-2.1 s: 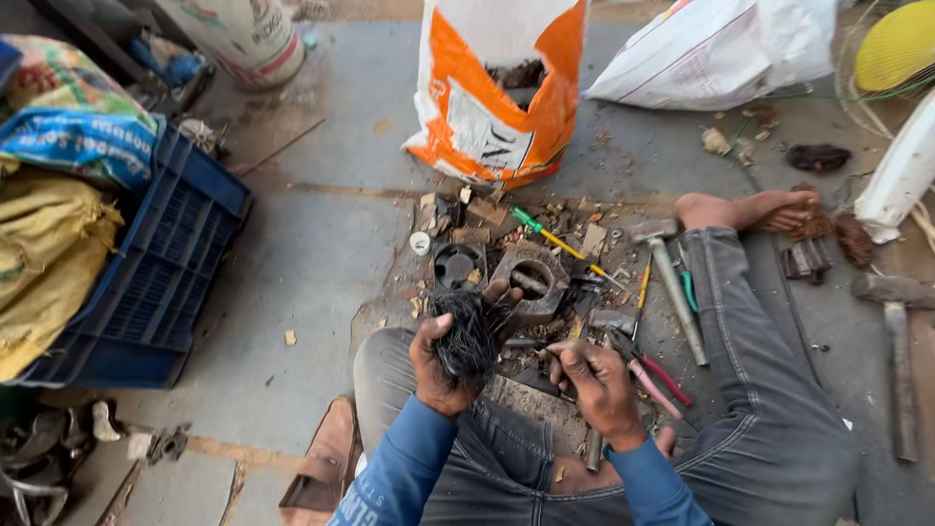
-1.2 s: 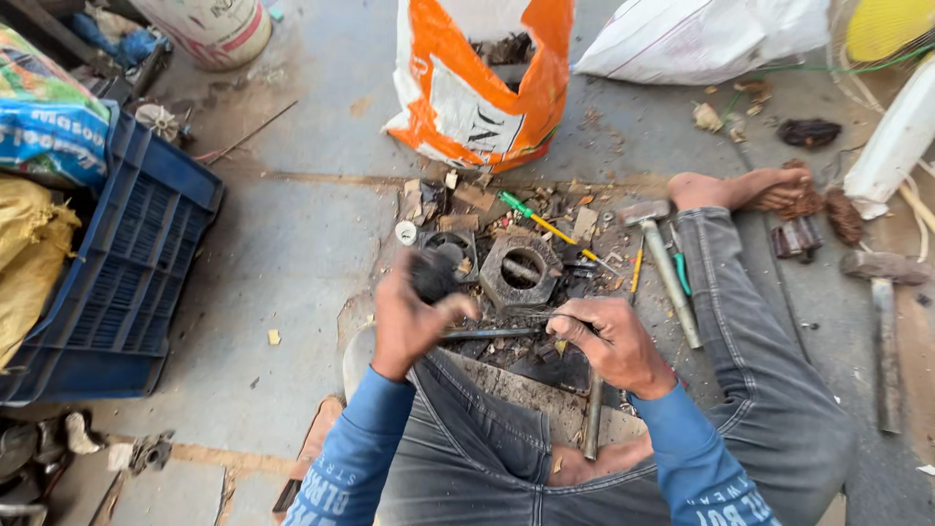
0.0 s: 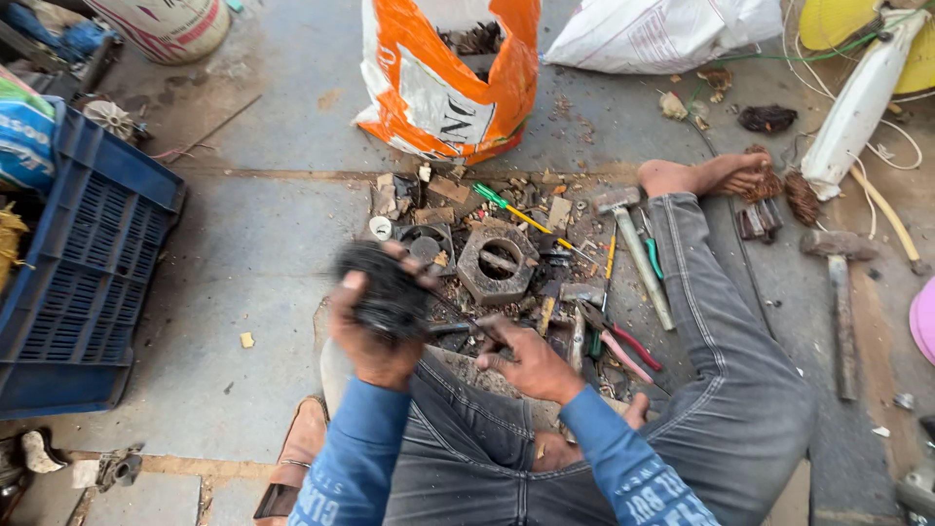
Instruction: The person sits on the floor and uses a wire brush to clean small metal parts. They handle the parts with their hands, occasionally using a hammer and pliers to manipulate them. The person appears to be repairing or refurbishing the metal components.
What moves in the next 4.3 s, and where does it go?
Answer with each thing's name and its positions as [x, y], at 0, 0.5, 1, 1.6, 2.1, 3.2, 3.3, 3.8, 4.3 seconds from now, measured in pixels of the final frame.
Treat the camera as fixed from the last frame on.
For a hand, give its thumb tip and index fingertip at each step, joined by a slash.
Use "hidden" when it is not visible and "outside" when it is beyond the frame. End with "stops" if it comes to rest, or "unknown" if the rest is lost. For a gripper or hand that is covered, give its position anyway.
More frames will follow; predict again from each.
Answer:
bundle of black wire: [384, 292] [424, 284] [425, 267] [390, 187] [464, 285] [436, 222] [436, 223] [199, 5] outside
small dark motor coil core: [499, 357] [499, 357] [499, 357] [499, 357] [508, 254] [496, 258] [499, 265] [528, 285] [538, 273]
left hand: [350, 278]/[384, 249] [451, 334]/[423, 270] [446, 288]/[452, 251] [408, 171]/[397, 153] [474, 288]/[476, 264] [419, 206]/[471, 184] [418, 198]/[464, 177] outside outside
right hand: [478, 361]/[479, 331] [527, 307]/[521, 316] [538, 241]/[533, 227] [495, 282]/[498, 277] [474, 264]/[501, 252] [460, 263]/[480, 239] [461, 270]/[483, 244] [501, 296]/[517, 265] [510, 282]/[528, 252]

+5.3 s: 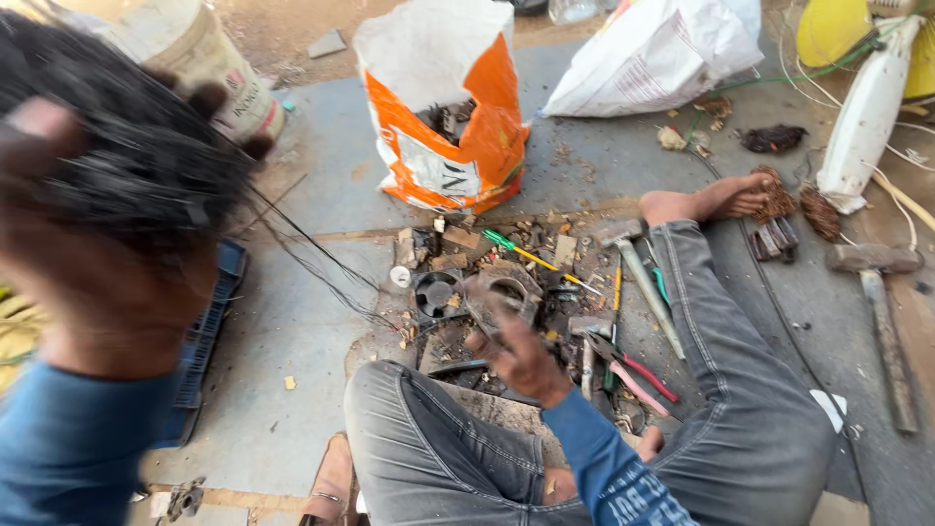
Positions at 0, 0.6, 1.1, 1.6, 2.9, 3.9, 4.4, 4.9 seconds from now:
bundle of black wire: [124, 146] [194, 254] [346, 336] [366, 312] [542, 281] [537, 210] [633, 204] [703, 189]
small dark motor coil core: hidden [468, 346] [468, 346] [468, 346] hidden [424, 322] [386, 290] [283, 262]
left hand: [62, 142]/[131, 80] [214, 247]/[202, 222] [343, 330]/[372, 289] [363, 296]/[387, 282] [533, 281]/[537, 258] [481, 346]/[475, 309] [432, 320]/[434, 289] [310, 287]/[301, 265]
right hand: [480, 340]/[473, 291] [345, 373]/[337, 359] [380, 307]/[390, 290] [473, 394]/[472, 388] [536, 294]/[533, 293] [565, 201]/[534, 221] [666, 178]/[640, 206] [721, 158]/[707, 187]

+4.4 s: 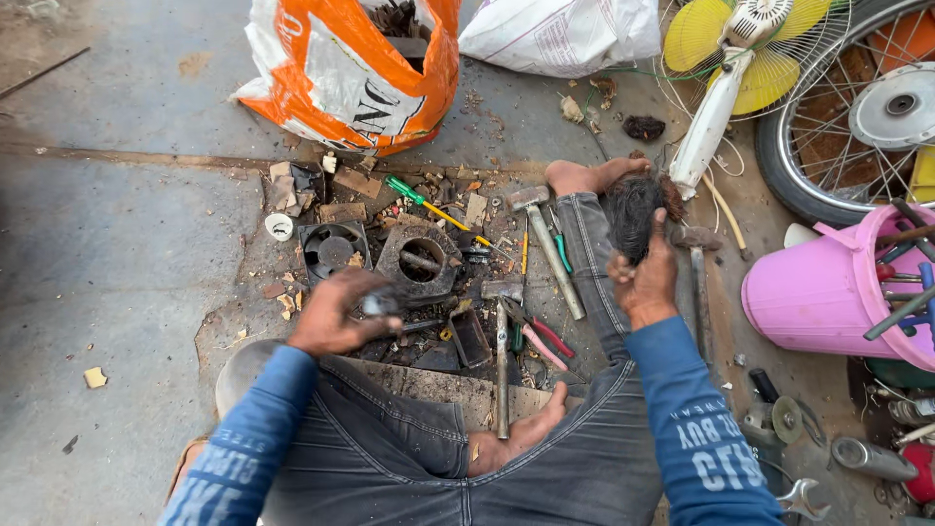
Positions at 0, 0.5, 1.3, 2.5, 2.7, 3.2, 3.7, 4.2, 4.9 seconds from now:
bundle of black wire: [633, 216] [673, 211] [565, 292] stops
small dark motor coil core: [381, 305] [197, 259] [536, 315] [386, 344] [418, 340] [401, 330] [369, 283] [395, 282] [566, 321]
left hand: [401, 324]/[393, 282] [204, 280]/[178, 242] [464, 337]/[448, 293] [325, 322]/[325, 298] [362, 330]/[356, 298] [368, 340]/[345, 299] [346, 292]/[324, 263] [352, 297]/[335, 268] [436, 317]/[443, 288]
right hand: [676, 201]/[632, 217] [711, 187]/[674, 203] [582, 306]/[563, 254] [581, 311]/[541, 324] [591, 321]/[584, 343] [614, 232]/[610, 257] [613, 223]/[607, 243] [639, 228]/[632, 248] [496, 331]/[487, 309]

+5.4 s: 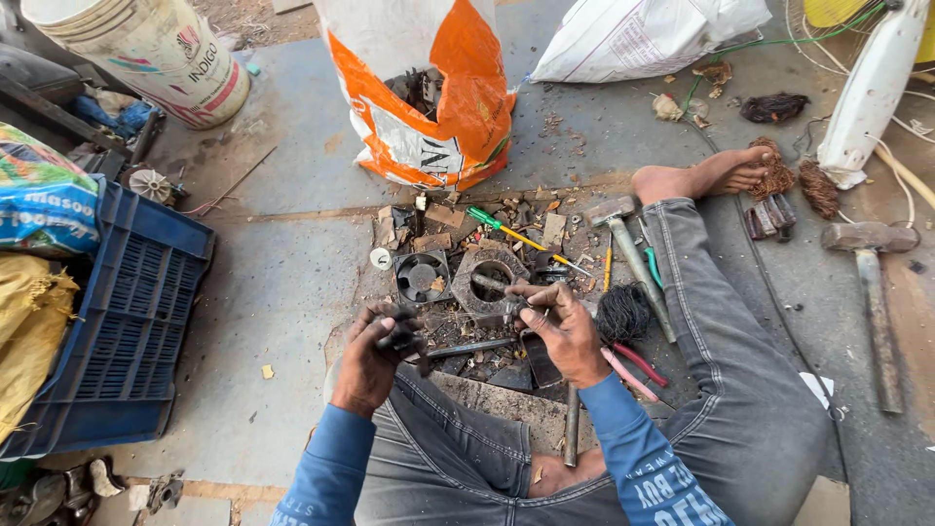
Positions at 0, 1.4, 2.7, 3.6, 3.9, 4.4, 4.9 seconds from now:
small dark motor coil core: [399, 330] [538, 321] [539, 342] [520, 350] [519, 353] stops
left hand: [387, 321]/[391, 309] [550, 335]/[539, 305] [533, 355]/[537, 350] [534, 356]/[528, 344] [529, 353]/[528, 342] [535, 356]/[528, 345] [528, 361]/[531, 356]
right hand: [525, 311]/[531, 307] [561, 332]/[555, 301] [605, 316]/[612, 279] [543, 338]/[547, 338] [542, 346]/[545, 336] [541, 358]/[546, 343] [546, 341]/[534, 319]

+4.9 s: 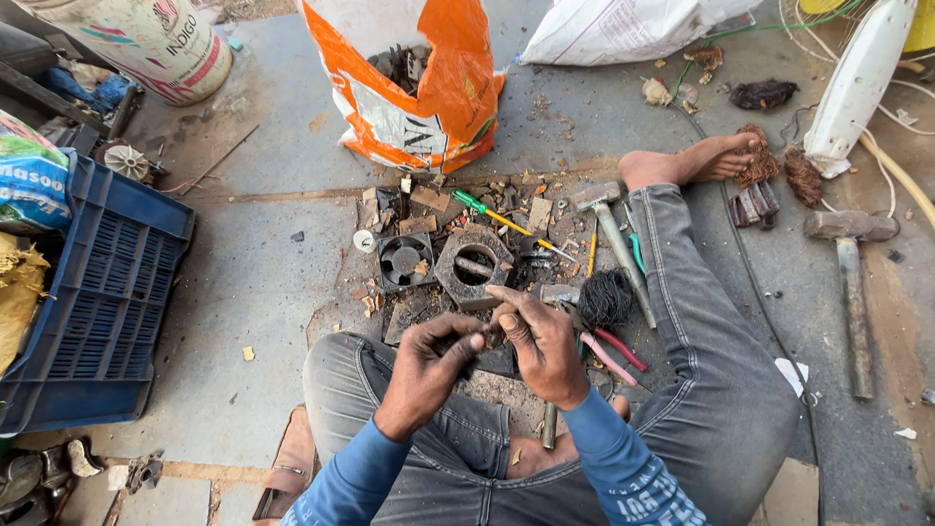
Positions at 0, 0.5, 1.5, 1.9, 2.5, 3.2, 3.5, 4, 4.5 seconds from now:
small dark motor coil core: [470, 338] [457, 345] [456, 341] [446, 338] [445, 332] [441, 334] [436, 336] [427, 338] [427, 335]
left hand: [482, 340]/[487, 334] [474, 340]/[473, 331] [477, 342]/[476, 339] [461, 343]/[461, 341] [455, 347]/[451, 314] [451, 331]/[457, 332] [444, 327]/[453, 332] [441, 326]/[446, 337] [441, 324]/[445, 341]
right hand: [500, 320]/[489, 298] [486, 331]/[492, 325] [483, 338]/[488, 324] [490, 310]/[474, 319] [477, 324]/[476, 321] [470, 327]/[478, 319] [463, 331]/[472, 319] [457, 335]/[449, 326] [453, 350]/[456, 333]

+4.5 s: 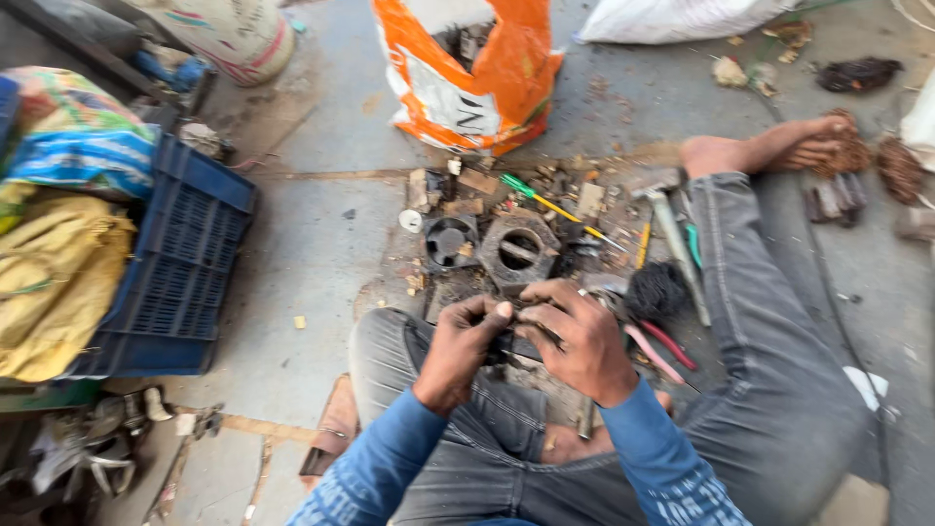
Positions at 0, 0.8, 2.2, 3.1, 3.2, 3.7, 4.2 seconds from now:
small dark motor coil core: [492, 314] [490, 325] [489, 328] [484, 338] [483, 341] [477, 338] [468, 325]
left hand: [506, 305]/[508, 322] [499, 317]/[504, 322] [511, 334]/[510, 326] [483, 315]/[496, 312] [487, 321]/[497, 312] [479, 323]/[480, 317] [479, 348]/[477, 306]
right hand: [519, 331]/[523, 313] [533, 310]/[525, 290] [524, 323]/[534, 329] [529, 317]/[524, 307] [534, 312]/[524, 306] [547, 307]/[533, 293] [532, 328]/[524, 311]

